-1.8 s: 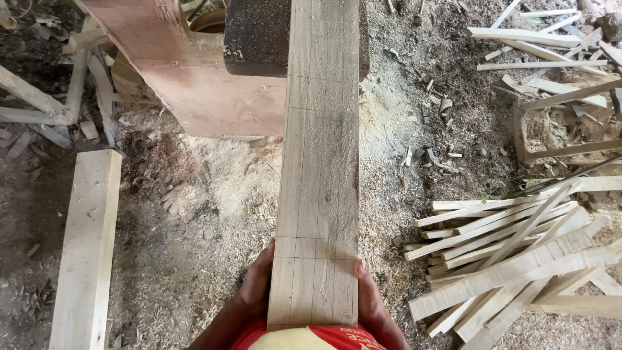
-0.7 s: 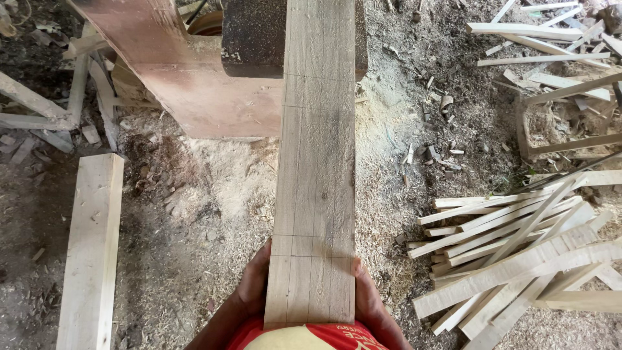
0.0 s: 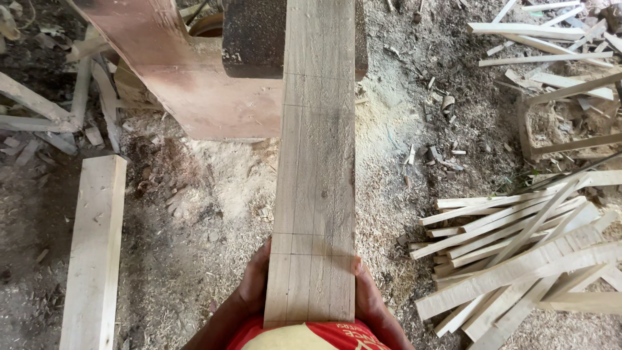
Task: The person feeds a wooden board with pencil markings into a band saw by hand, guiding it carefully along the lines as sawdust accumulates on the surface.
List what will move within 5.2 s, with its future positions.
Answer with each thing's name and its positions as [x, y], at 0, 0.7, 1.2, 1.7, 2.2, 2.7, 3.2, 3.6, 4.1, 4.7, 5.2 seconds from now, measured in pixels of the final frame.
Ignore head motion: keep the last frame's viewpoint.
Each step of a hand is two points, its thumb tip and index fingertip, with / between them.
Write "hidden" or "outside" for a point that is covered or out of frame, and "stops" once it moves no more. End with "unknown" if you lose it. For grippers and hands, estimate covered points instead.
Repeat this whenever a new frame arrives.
long wooden board with pencil markings: [317, 149] [315, 150] [317, 149] [317, 150] [316, 148] [316, 148] [317, 148] [316, 148] [318, 156] [303, 179] [320, 167]
left hand: [269, 239]/[294, 236] [268, 240]/[294, 235] [269, 238]/[295, 236] [269, 240]/[292, 232] [269, 237]/[294, 232] [270, 235]/[295, 233] [268, 238]/[293, 233] [268, 240]/[291, 233] [271, 240]/[292, 234] [274, 236]/[294, 232] [285, 245]/[303, 236]
right hand: [359, 261]/[330, 253] [354, 264]/[334, 250] [353, 265]/[332, 249] [354, 263]/[330, 248] [354, 263]/[334, 247] [356, 262]/[329, 250] [354, 265]/[333, 250] [356, 260]/[330, 254] [353, 261]/[330, 251] [363, 267]/[357, 252] [361, 278]/[364, 258]

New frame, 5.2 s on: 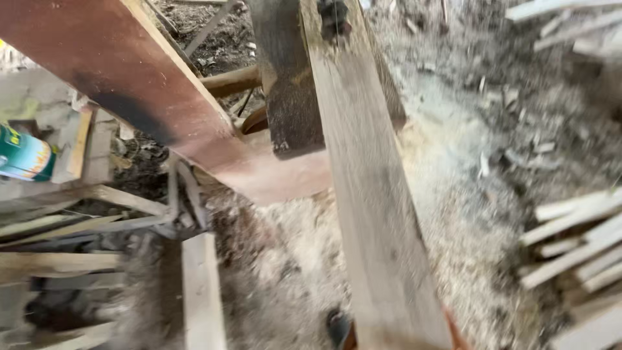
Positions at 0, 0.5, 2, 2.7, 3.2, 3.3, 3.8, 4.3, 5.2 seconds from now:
long wooden board with pencil markings: [372, 204] [372, 190] [374, 197] [376, 196] [368, 192] [370, 192] [373, 196] stops
left hand: [349, 301]/[369, 283] [358, 316]/[374, 293] [353, 323]/[371, 301] [356, 323]/[373, 300] [347, 311]/[364, 292] [349, 313]/[363, 292] [351, 317]/[368, 302] [353, 317]/[371, 301] [358, 316]/[371, 299]
right hand: [447, 316]/[447, 290] [431, 322]/[433, 290] [433, 325]/[426, 285] [435, 325]/[427, 282] [428, 312]/[431, 280] [427, 315]/[430, 281] [435, 320]/[428, 282] stops

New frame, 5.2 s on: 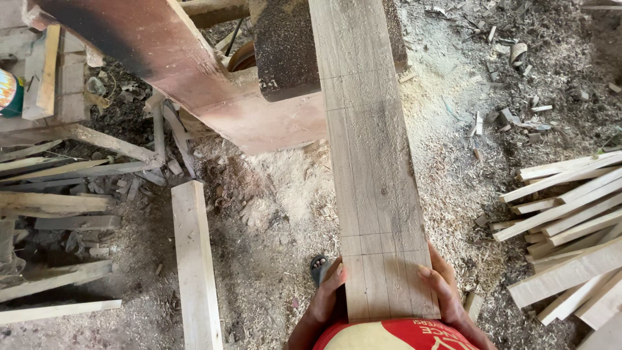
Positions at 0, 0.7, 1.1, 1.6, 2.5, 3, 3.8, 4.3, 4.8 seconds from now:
long wooden board with pencil markings: [370, 150] [363, 151] [362, 149] [365, 142] [361, 139] [360, 141] [357, 140] [361, 141] [365, 145]
left hand: [346, 269]/[360, 253] [339, 270]/[356, 256] [337, 269]/[353, 255] [338, 261]/[355, 249] [334, 261]/[349, 249] [334, 261]/[349, 252] [331, 260]/[349, 250] [336, 261]/[354, 249] [338, 262]/[354, 248]
right hand: [422, 273]/[418, 237] [418, 272]/[418, 236] [415, 268]/[416, 235] [419, 263]/[417, 234] [414, 261]/[418, 231] [412, 262]/[420, 230] [411, 263]/[417, 231] [414, 266]/[407, 230] [416, 268]/[416, 234]

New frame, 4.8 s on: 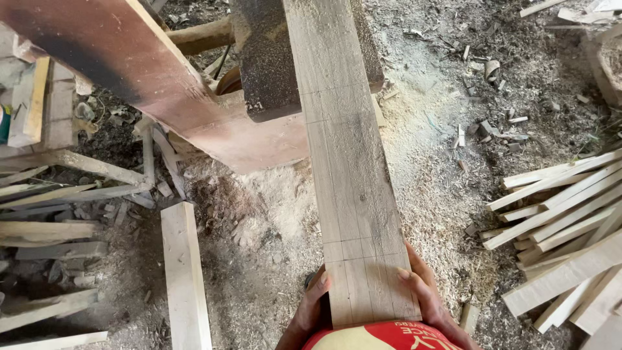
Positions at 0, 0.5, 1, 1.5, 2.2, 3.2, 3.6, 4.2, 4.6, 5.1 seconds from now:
long wooden board with pencil markings: [347, 158] [349, 157] [352, 155] [355, 153] [355, 151] [351, 151] [351, 151] [351, 150] [349, 149] [347, 144]
left hand: [325, 274]/[343, 260] [328, 272]/[344, 256] [332, 272]/[342, 258] [333, 272]/[349, 257] [335, 267]/[352, 257] [335, 268]/[349, 255] [333, 265]/[349, 257] stops
right hand: [402, 276]/[403, 242] [406, 273]/[405, 239] [408, 272]/[400, 240] [411, 268]/[403, 237] [411, 265]/[402, 236] [407, 266]/[403, 231] [409, 266]/[406, 232] [408, 265]/[402, 233] [407, 264]/[404, 232] [407, 256]/[412, 230]

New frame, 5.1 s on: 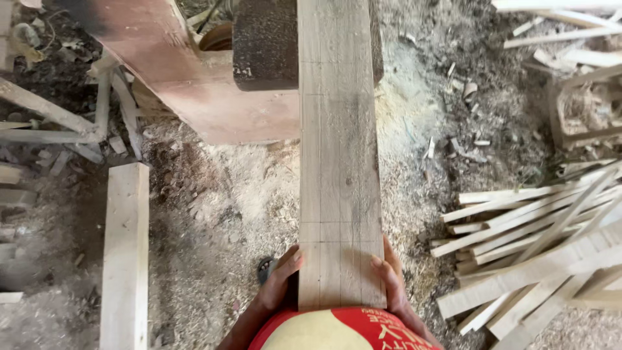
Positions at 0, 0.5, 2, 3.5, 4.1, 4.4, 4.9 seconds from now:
left hand: [298, 255]/[304, 245] [298, 253]/[312, 247] [296, 251]/[311, 245] [295, 251]/[314, 240] [299, 249]/[317, 239] [298, 246]/[316, 240] [297, 245]/[302, 236]
right hand: [376, 259]/[380, 235] [374, 260]/[376, 232] [370, 260]/[373, 228] [370, 258]/[367, 228] [372, 256]/[367, 223] [372, 257]/[369, 224] [373, 257]/[370, 227]

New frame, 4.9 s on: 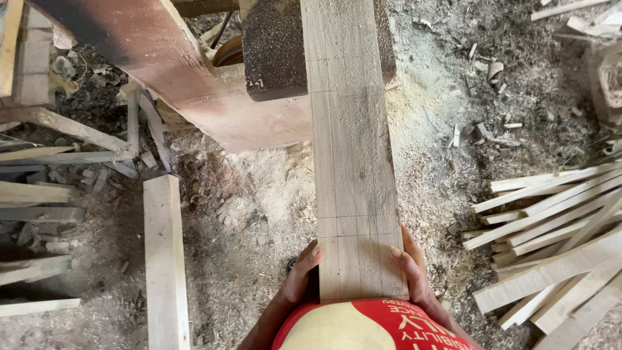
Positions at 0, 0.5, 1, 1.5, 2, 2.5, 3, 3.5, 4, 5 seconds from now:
long wooden board with pencil markings: [351, 133] [350, 133] [349, 133] [350, 132] [348, 130] [348, 128] [343, 129] [348, 140] [364, 166] [344, 135]
left hand: [318, 245]/[324, 236] [319, 250]/[332, 239] [318, 249]/[337, 240] [317, 247]/[333, 241] [315, 244]/[332, 242] [313, 244]/[328, 235] [312, 246]/[331, 238] [312, 251]/[327, 245] [303, 243]/[303, 223] [335, 303]/[307, 226]
right hand: [395, 253]/[392, 222] [394, 254]/[395, 220] [394, 254]/[391, 221] [392, 252]/[389, 219] [392, 250]/[392, 218] [390, 248]/[394, 216] [390, 251]/[391, 219] [388, 257]/[390, 226] [413, 278]/[414, 256] [390, 263]/[390, 231]

